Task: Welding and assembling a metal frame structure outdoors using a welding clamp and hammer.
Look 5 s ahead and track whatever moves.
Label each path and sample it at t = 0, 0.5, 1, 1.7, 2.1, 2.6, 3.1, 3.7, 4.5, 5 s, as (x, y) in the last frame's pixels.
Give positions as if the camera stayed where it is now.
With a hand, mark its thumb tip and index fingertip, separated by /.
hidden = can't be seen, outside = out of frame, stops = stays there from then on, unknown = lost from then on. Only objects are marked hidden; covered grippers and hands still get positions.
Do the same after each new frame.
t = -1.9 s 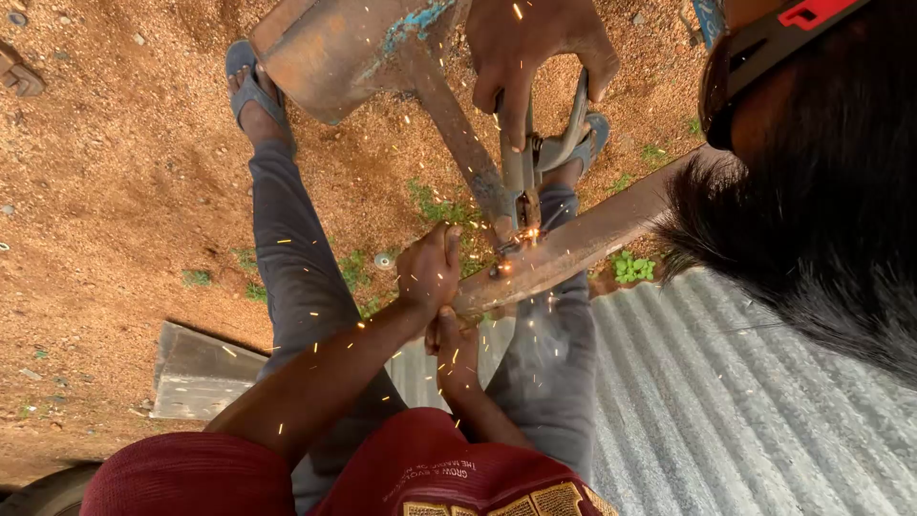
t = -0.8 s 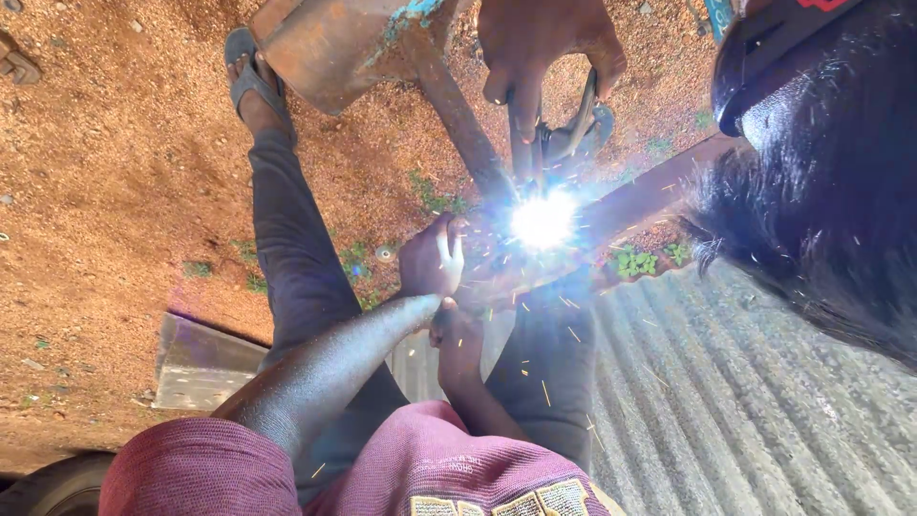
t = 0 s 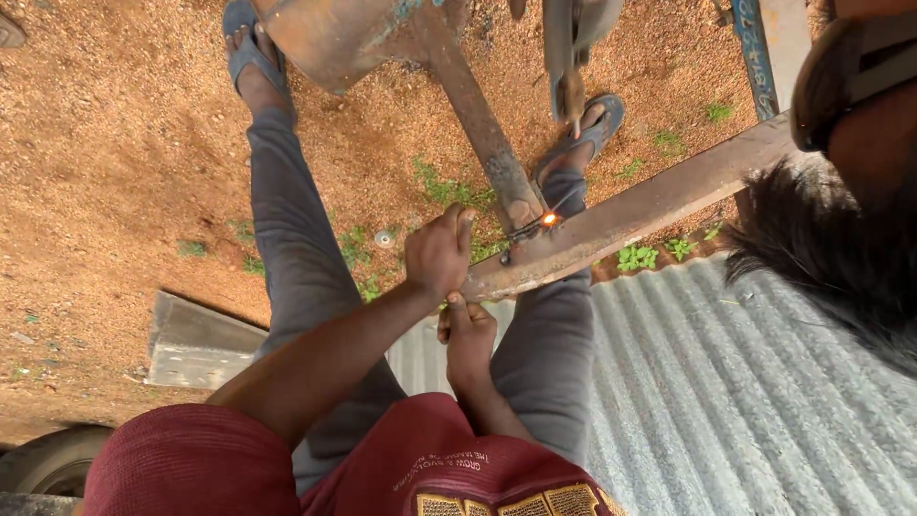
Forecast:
small white chalk piece: hidden hidden hidden (481, 260) (467, 269) (644, 271) hidden hidden hidden hidden
left hand: (471, 216)/(461, 206) (471, 218)/(459, 205) (472, 219)/(462, 211) (482, 234)/(467, 216) (475, 221)/(466, 221) (472, 220)/(466, 211) (471, 215)/(463, 206) (439, 221)/(454, 253) (422, 222)/(432, 236) (420, 220)/(428, 227)
right hand: (454, 295)/(447, 319) (453, 296)/(450, 322) (455, 295)/(447, 313) (425, 262)/(435, 265) (407, 268)/(415, 276) (711, 238)/(673, 240) (709, 214)/(689, 202) (671, 278)/(621, 281) (579, 334)/(609, 336) (583, 321)/(611, 320)

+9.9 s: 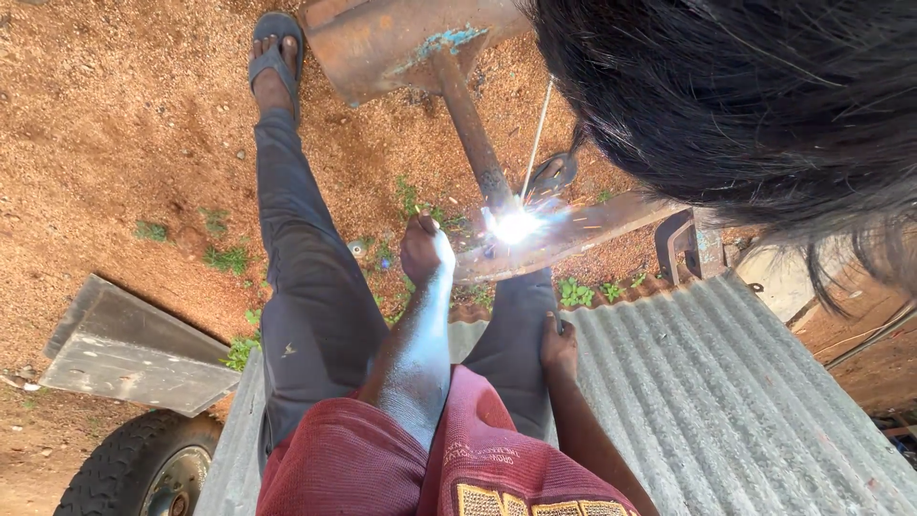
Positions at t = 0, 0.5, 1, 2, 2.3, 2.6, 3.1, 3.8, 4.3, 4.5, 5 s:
left hand: (424, 211)/(426, 222) (424, 210)/(428, 223) (424, 212)/(429, 222) (425, 214)/(427, 217) (427, 213)/(428, 222) (424, 214)/(423, 220) (424, 214)/(431, 223) (407, 247)/(409, 227) (426, 216)/(424, 228) (423, 213)/(423, 232) (429, 220)/(428, 230)
right hand: (550, 313)/(566, 322) (548, 313)/(565, 319) (551, 311)/(565, 321) (550, 312)/(566, 322) (551, 313)/(565, 322) (542, 309)/(537, 304) (465, 294)/(472, 277) (534, 331)/(572, 321) (533, 334)/(568, 326) (528, 335)/(563, 328) (522, 339)/(558, 331)

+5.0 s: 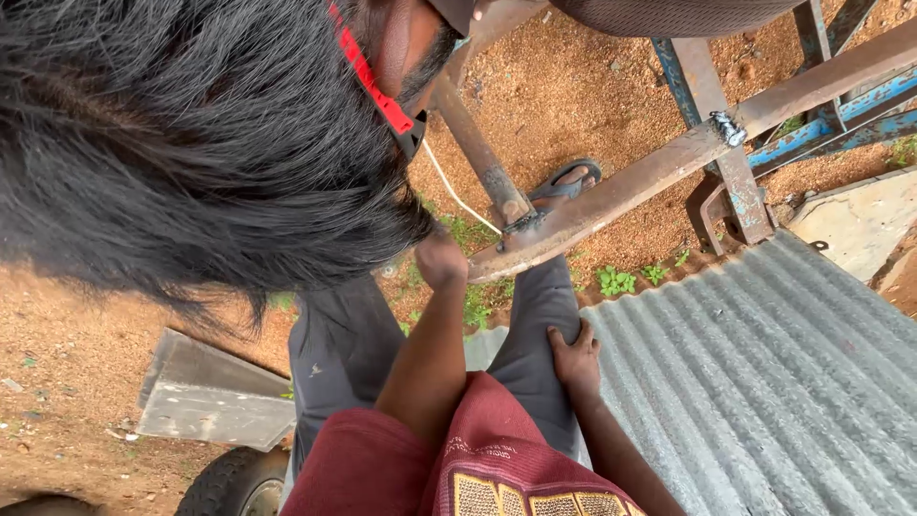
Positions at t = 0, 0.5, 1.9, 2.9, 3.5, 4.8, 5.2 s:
right hand: (550, 330)/(587, 318) (551, 331)/(589, 318) (520, 428)/(532, 438) (511, 429)/(530, 449) (514, 423)/(537, 443) (511, 424)/(534, 443) (510, 425)/(529, 443)

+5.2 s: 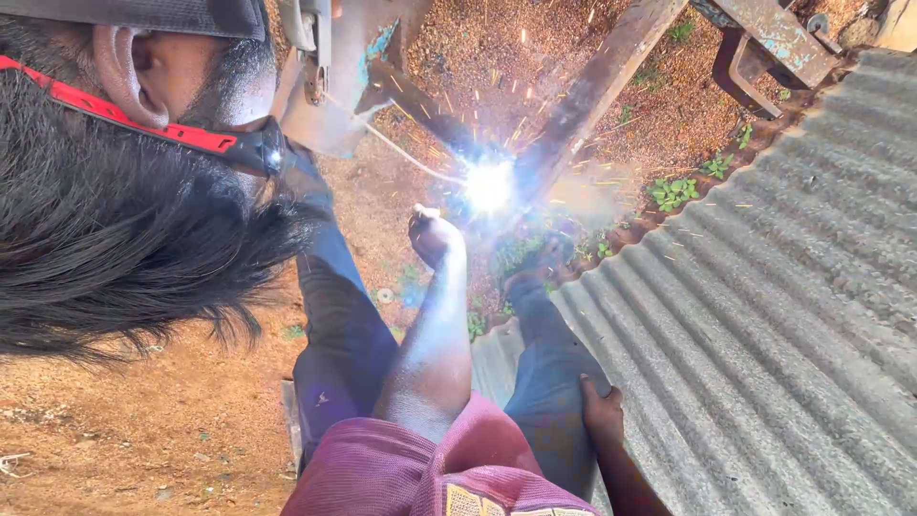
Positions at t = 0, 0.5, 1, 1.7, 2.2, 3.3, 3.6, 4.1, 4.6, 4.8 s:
left hand: (422, 208)/(432, 214) (413, 209)/(436, 217) (412, 206)/(426, 214) (416, 206)/(437, 213) (413, 206)/(431, 210) (399, 192)/(399, 195) (415, 196)/(422, 211) (401, 192)/(409, 208) (408, 192)/(415, 209) (414, 189)/(427, 206)
right hand: (583, 377)/(615, 389) (583, 376)/(619, 389) (582, 377)/(618, 389) (577, 375)/(610, 383) (567, 377)/(594, 383) (582, 392)/(596, 389) (583, 397)/(597, 395) (589, 386)/(601, 383) (515, 188)/(497, 187) (504, 168)/(492, 179)

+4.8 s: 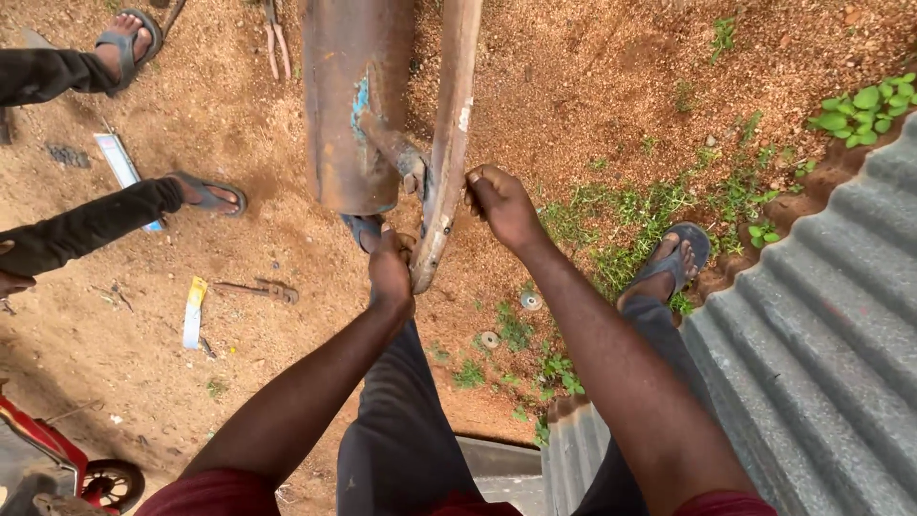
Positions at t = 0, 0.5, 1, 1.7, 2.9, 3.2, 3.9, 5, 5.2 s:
left hand: (392, 230)/(413, 245) (397, 233)/(409, 250) (403, 224)/(424, 247) (394, 230)/(413, 251) (385, 227)/(403, 249) (389, 220)/(408, 244) (214, 332)/(208, 315) (103, 421)/(109, 409) (3, 393)/(13, 382)
right hand: (475, 175)/(466, 193) (472, 173)/(464, 195) (637, 307)/(635, 328) (435, 296)/(430, 313) (428, 286)/(428, 310) (424, 282)/(423, 305) (396, 370)/(399, 386) (371, 423)/(385, 434) (360, 405)/(370, 409)

